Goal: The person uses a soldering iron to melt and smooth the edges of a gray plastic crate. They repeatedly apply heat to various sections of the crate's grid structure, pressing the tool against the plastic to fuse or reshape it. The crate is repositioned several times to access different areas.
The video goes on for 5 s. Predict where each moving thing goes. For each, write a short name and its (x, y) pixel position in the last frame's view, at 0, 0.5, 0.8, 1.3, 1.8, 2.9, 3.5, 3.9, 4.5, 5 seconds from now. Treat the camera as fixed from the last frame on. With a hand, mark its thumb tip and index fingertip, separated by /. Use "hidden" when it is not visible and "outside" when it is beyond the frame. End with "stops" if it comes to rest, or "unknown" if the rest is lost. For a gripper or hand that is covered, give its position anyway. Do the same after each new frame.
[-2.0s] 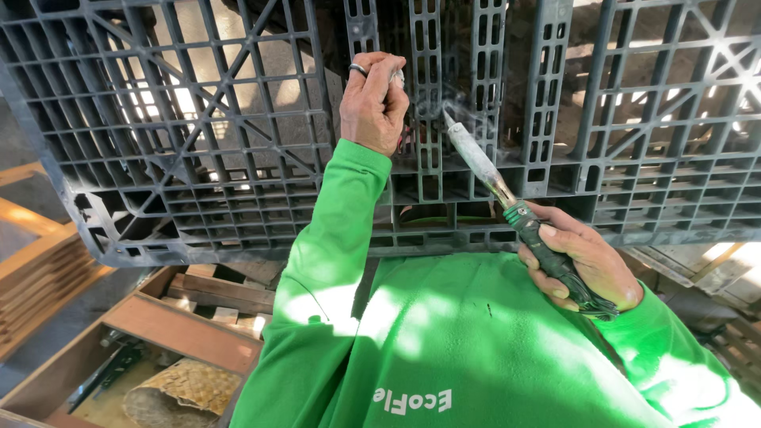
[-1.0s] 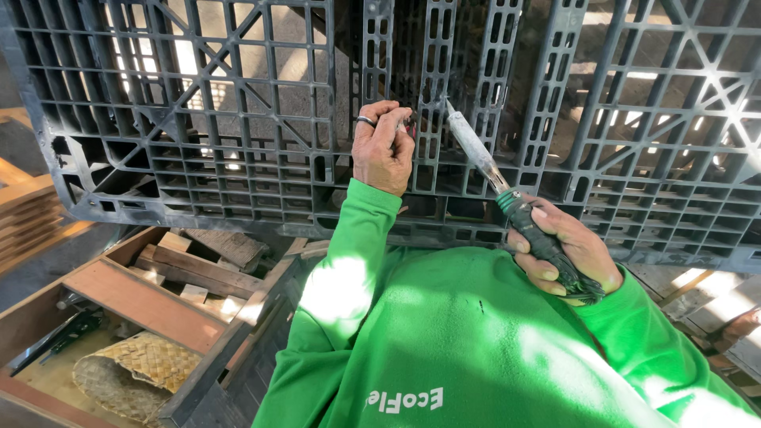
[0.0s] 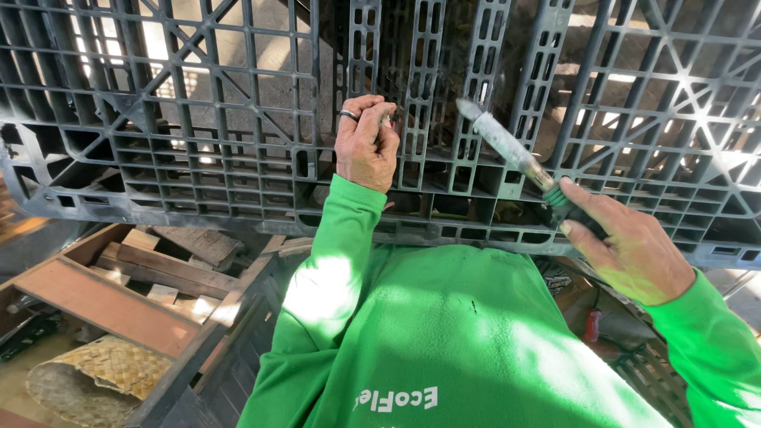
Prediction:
green-handled soldering iron: (545, 184) (558, 155) (546, 86) (520, 90) (571, 103) (589, 150) (589, 141) (591, 142) (537, 211) (534, 202)
small crumpled gray wad: (389, 119) (387, 117) (387, 121) (383, 124) (383, 121) (383, 117) (380, 118) (377, 118) (418, 121) (448, 133)
left hand: (383, 122)/(390, 104) (383, 123)/(389, 106) (383, 122)/(388, 105) (379, 121)/(380, 105) (380, 124)/(385, 107) (382, 121)/(389, 103) (381, 121)/(385, 106) (380, 121)/(385, 105) (417, 122)/(411, 94) (452, 146)/(448, 110)
right hand: (568, 234)/(565, 182) (599, 207)/(579, 158) (595, 132)/(574, 82) (578, 95)/(556, 62) (630, 137)/(597, 104) (624, 191)/(606, 141) (626, 188)/(612, 141) (627, 197)/(614, 148) (560, 256)/(546, 220) (557, 233)/(534, 202)

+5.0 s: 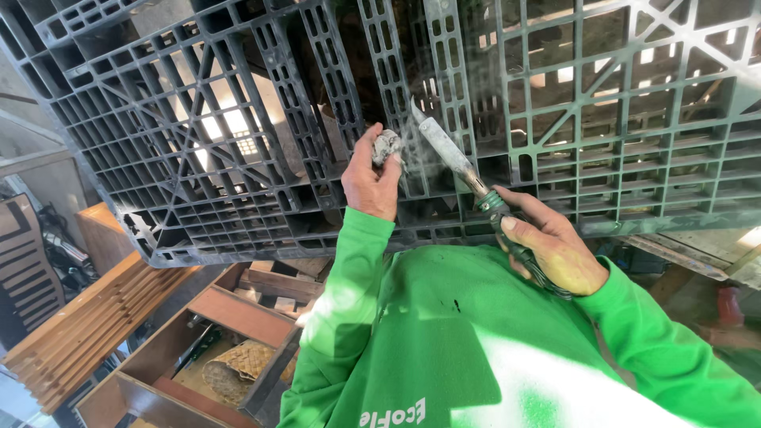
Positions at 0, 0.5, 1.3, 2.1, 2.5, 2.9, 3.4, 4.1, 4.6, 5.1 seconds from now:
green-handled soldering iron: (483, 194) (478, 189) (477, 192) (509, 173) (460, 181) (348, 203) (319, 201) (309, 201) (329, 196) (306, 179)
small crumpled gray wad: (385, 146) (391, 149) (391, 144) (364, 194) (353, 215) (247, 194) (255, 227) (218, 228) (215, 202) (204, 199)
left hand: (394, 156)/(378, 126) (399, 159)/(388, 127) (401, 156)/(382, 125) (428, 123)/(423, 107) (345, 211)/(351, 203) (251, 198)/(252, 185) (257, 229)/(259, 214) (220, 224)/(220, 207) (223, 198)/(217, 183) (211, 190)/(205, 180)
right hand: (507, 223)/(491, 192) (504, 214)/(485, 190) (503, 214)/(483, 193) (529, 214)/(516, 172) (456, 234)/(466, 196) (340, 252)/(357, 219) (312, 246)/(330, 213) (301, 240)/(311, 213) (317, 233)/(334, 203) (299, 214)/(312, 186)

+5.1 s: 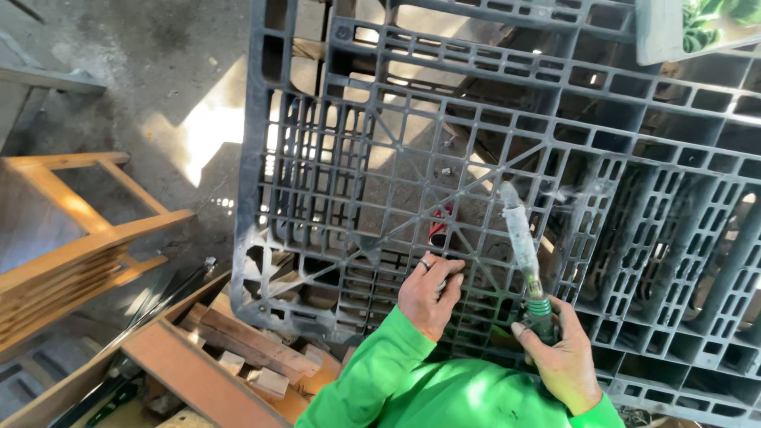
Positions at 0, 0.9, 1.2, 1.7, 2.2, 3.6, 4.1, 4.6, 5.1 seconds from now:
green-handled soldering iron: (535, 292) (547, 230) (531, 202) (516, 274) (479, 313) (675, 387) (672, 422) (642, 415) (642, 370)
small crumpled gray wad: (442, 284) hidden hidden hidden hidden (462, 312) hidden hidden hidden
gray plastic grid crate: (559, 155) (559, 155) (559, 155) (559, 155) (521, 160) (671, 233) stops
left hand: (459, 278)/(459, 264) (444, 68)/(440, 22) (440, 69)/(440, 23) (206, 83)/(203, 104) (304, 201)/(297, 212) (484, 308)/(476, 289) (618, 208)/(634, 180) unknown
right hand: (517, 328)/(534, 301) (552, 279)/(539, 246) (550, 248)/(526, 219) (503, 324)/(503, 286) (462, 360)/(463, 309) outside/(657, 404) outside outside/(630, 420) (661, 423)/(634, 370)

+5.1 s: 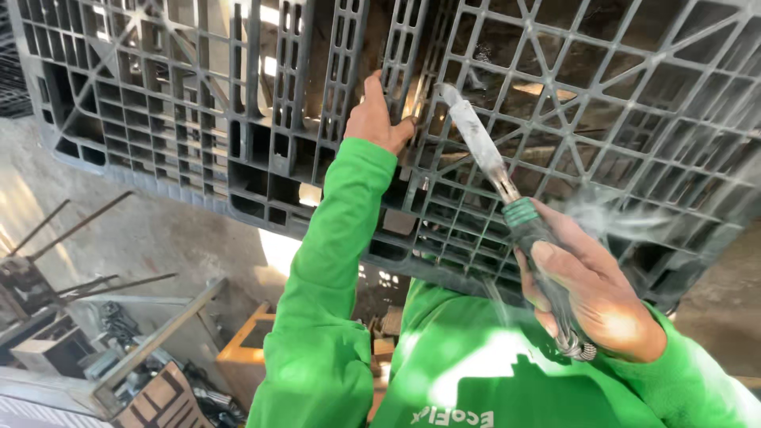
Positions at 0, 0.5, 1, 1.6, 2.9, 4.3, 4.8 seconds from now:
green-handled soldering iron: (514, 204) (457, 194) (438, 183) (434, 184) (446, 180) (469, 166) (458, 168)
left hand: (409, 115)/(374, 69) (400, 94)/(402, 96) (400, 89)/(404, 98) (400, 87)/(406, 97) (404, 83)/(409, 90) (402, 83)/(406, 91) (407, 111)/(374, 56)
right hand: (543, 254)/(520, 207) (462, 247)/(469, 205) (435, 228)/(449, 198) (420, 233)/(438, 195) (433, 233)/(448, 180) (474, 239)/(469, 172) (456, 228)/(465, 175)

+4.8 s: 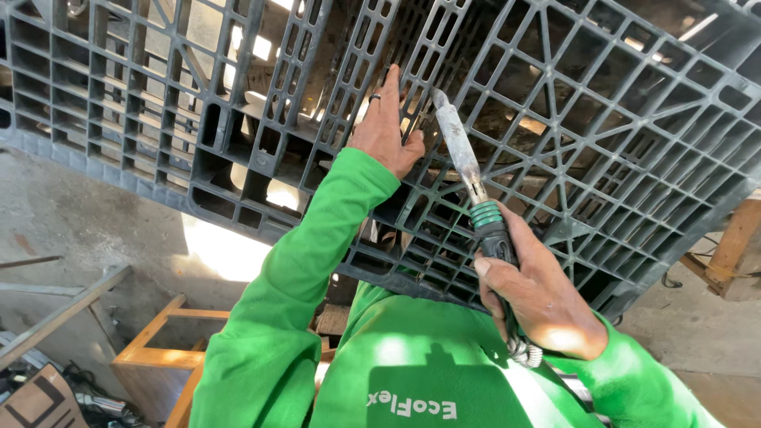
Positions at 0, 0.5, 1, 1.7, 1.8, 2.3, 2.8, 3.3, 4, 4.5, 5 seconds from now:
green-handled soldering iron: (482, 204) (452, 208) (461, 209) (471, 215) (470, 214) (475, 211) (471, 209) (469, 208) (467, 206) (486, 219) (533, 188)
left hand: (414, 130)/(388, 68) (412, 135)/(394, 68) (413, 136)/(393, 67) (411, 135)/(394, 66) (412, 133)/(395, 63) (413, 134)/(395, 69) (413, 135)/(395, 73) (415, 136)/(395, 75) (415, 136)/(394, 73) (421, 129)/(389, 69) (423, 125)/(391, 108)
right hand: (482, 266)/(481, 209) (443, 265)/(455, 212) (459, 264)/(463, 214) (472, 271)/(472, 219) (471, 268)/(470, 218) (467, 285)/(471, 214) (467, 283)/(469, 209) (468, 282)/(465, 209) (466, 277)/(462, 211) (504, 268)/(470, 251) (532, 226)/(554, 197)

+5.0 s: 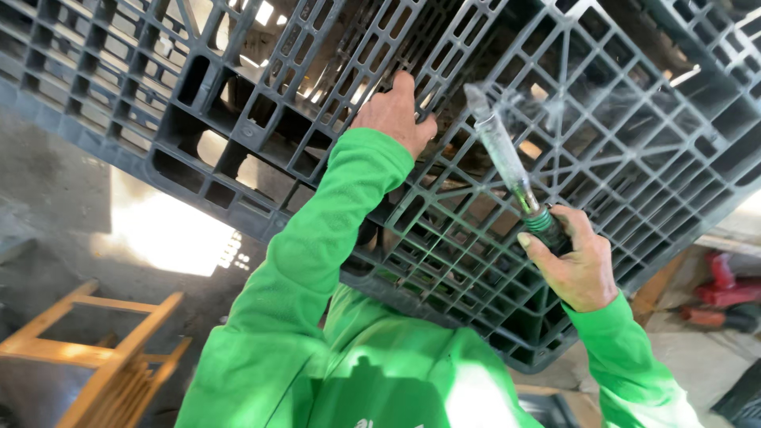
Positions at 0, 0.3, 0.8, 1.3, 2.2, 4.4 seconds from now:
green-handled soldering iron: (529, 204) (530, 192) (526, 187) (528, 183) (551, 173) (710, 68)
right hand: (524, 242)/(548, 216) (530, 221)/(548, 194) (527, 219)/(541, 193) (532, 219)/(548, 189) (557, 212)/(572, 191) (699, 120)/(706, 95)

